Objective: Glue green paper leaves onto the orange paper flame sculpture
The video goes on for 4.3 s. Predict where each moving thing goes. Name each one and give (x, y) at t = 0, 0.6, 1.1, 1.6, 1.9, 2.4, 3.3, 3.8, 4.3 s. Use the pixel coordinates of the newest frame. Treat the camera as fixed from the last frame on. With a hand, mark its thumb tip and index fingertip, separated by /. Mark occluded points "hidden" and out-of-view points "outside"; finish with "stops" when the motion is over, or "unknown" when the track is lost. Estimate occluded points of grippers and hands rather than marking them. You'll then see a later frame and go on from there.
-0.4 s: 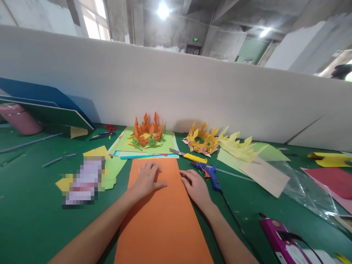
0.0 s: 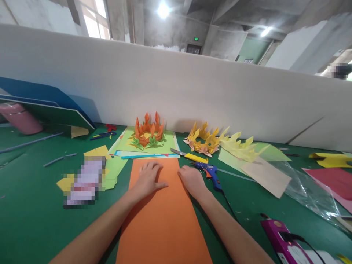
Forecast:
orange paper sheet: (159, 209) (161, 210) (164, 210) (157, 208) (159, 206) (165, 206) (167, 208) (161, 202) (160, 200)
left hand: (166, 184)/(163, 169) (167, 184)/(164, 170) (160, 169)/(159, 173) (157, 168)/(160, 171) (159, 169)/(157, 177) (162, 180)/(156, 175) (160, 180)/(161, 181) (154, 177)/(159, 173) (151, 183)/(154, 181)
right hand: (183, 174)/(180, 177) (180, 172)/(180, 175) (192, 185)/(178, 177) (187, 189)/(189, 194) (190, 179)/(196, 188) (182, 187)/(178, 179) (179, 190)/(175, 183) (168, 205)/(162, 191) (168, 206)/(161, 192)

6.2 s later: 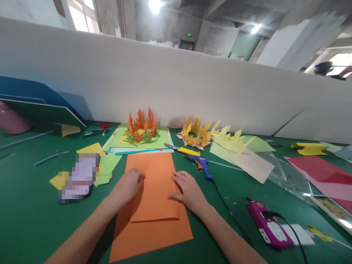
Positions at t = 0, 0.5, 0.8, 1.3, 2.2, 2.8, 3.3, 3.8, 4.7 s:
orange paper sheet: (156, 190) (157, 190) (157, 189) (153, 181) (146, 168) (142, 175) (142, 176) (141, 178) (140, 179)
yellow utility knife: (184, 150) (184, 150) (184, 150) (183, 150) (190, 168) (188, 201) (188, 199) (180, 206) (181, 204)
left hand: (139, 178)/(145, 180) (140, 178)/(144, 180) (139, 179)/(144, 180) (136, 174)/(140, 178) (127, 168)/(135, 163) (124, 173)/(131, 169) (127, 174)/(132, 171) (133, 174)/(140, 175) (161, 183)/(159, 170)
right hand: (165, 198)/(168, 178) (179, 222)/(173, 223) (186, 211)/(182, 222) (184, 150)/(185, 148) (193, 176)/(190, 163) (201, 208)/(187, 195) (198, 207)/(185, 192) (186, 214)/(177, 200) (188, 211)/(179, 198)

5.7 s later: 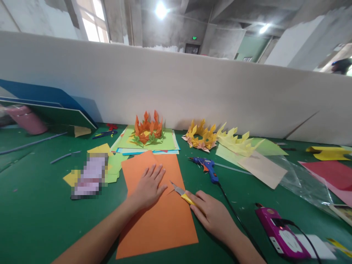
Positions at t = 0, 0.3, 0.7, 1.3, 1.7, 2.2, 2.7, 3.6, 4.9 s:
orange paper sheet: (146, 179) (146, 178) (147, 179) (149, 184) (148, 184) (148, 184) (149, 184) (150, 189) (149, 191)
orange paper sheet: (157, 210) (157, 210) (156, 211) (152, 222) stops
yellow utility knife: (186, 197) (184, 193) (184, 196) (182, 197) (181, 197) (176, 188) (174, 182) (175, 187) (169, 173)
left hand: (167, 185)/(165, 171) (167, 185)/(164, 171) (167, 183)/(165, 171) (160, 178)/(160, 168) (161, 178)/(160, 167) (161, 179)/(160, 166) (161, 174)/(159, 168) (163, 175)/(161, 165) (162, 176)/(158, 162)
right hand: (194, 205)/(185, 193) (191, 200)/(182, 189) (190, 201)/(181, 191) (190, 203)/(181, 193) (189, 202)/(181, 192) (183, 193)/(176, 184) (180, 187)/(174, 178) (182, 192)/(175, 183) (174, 177)/(171, 168)

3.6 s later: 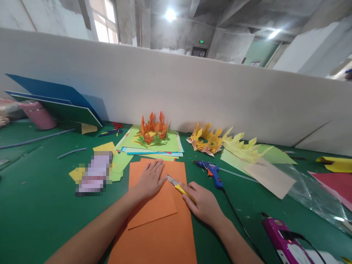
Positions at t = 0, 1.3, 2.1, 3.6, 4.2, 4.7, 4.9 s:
orange paper sheet: (152, 189) (152, 191) (153, 189) (155, 178) (152, 153) (151, 148) (147, 147)
orange paper sheet: (156, 227) (156, 227) (156, 227) (156, 227) (158, 214) (165, 210) (180, 196)
yellow utility knife: (180, 188) (174, 174) (192, 176) (193, 173) stops
left hand: (166, 176)/(165, 165) (166, 176)/(162, 162) (165, 175)/(161, 160) (149, 168)/(150, 167) (138, 148)/(137, 147) (132, 150)/(135, 147) (132, 153)/(134, 151)
right hand: (185, 194)/(179, 184) (178, 178)/(174, 169) (190, 181)/(188, 175) (185, 186)/(188, 169) (180, 187)/(182, 167) (182, 188)/(176, 175) (195, 178)/(203, 163)

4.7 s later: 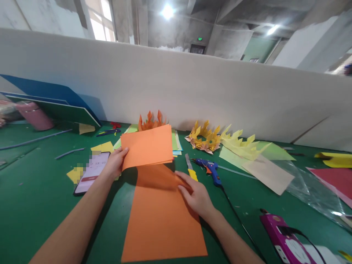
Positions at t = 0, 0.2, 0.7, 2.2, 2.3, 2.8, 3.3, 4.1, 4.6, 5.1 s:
orange paper sheet: (148, 147) (144, 146) (149, 183) (132, 174) stops
orange paper sheet: (162, 209) (177, 195) (199, 180) (148, 179) (146, 184) (151, 180) (152, 186) (152, 175) (163, 171) (164, 174)
left hand: (130, 149)/(132, 146) (130, 152)/(131, 150) (137, 166)/(136, 163) unknown
right hand: (180, 187)/(174, 173) (193, 176)/(201, 161) (217, 166)/(235, 153) (179, 204)/(204, 169) (179, 205)/(199, 170) (176, 187)/(175, 190) (184, 173)/(183, 177) (179, 160)/(184, 151) (171, 172)/(181, 157) (170, 174)/(184, 159)

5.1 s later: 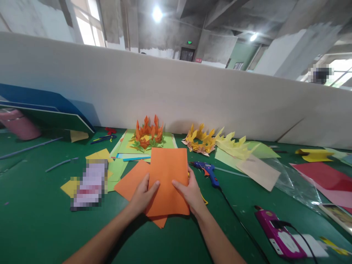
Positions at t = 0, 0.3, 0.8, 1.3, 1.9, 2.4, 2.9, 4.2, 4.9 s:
orange paper sheet: (168, 181) (168, 181) (167, 180) (167, 181) (165, 186) (162, 186) (161, 186) (161, 182) (153, 179)
yellow utility knife: (201, 195) (201, 195) (201, 195) (201, 195) (201, 195) (201, 195) (201, 195) (201, 195) (196, 189)
left hand: (161, 179)/(159, 173) (162, 181)/(161, 173) (161, 178)/(160, 168) (159, 180)/(156, 166) (156, 186)/(158, 176) (153, 185)/(156, 177) (153, 186)/(154, 177) (152, 182)/(153, 172) (146, 179)/(144, 171)
right hand: (173, 180)/(184, 164) (173, 180)/(184, 164) (174, 179)/(181, 165) (173, 180)/(182, 167) (171, 186)/(179, 165) (172, 184)/(165, 182) (175, 186)/(169, 177) (184, 191)/(180, 192) (202, 198)/(193, 183)

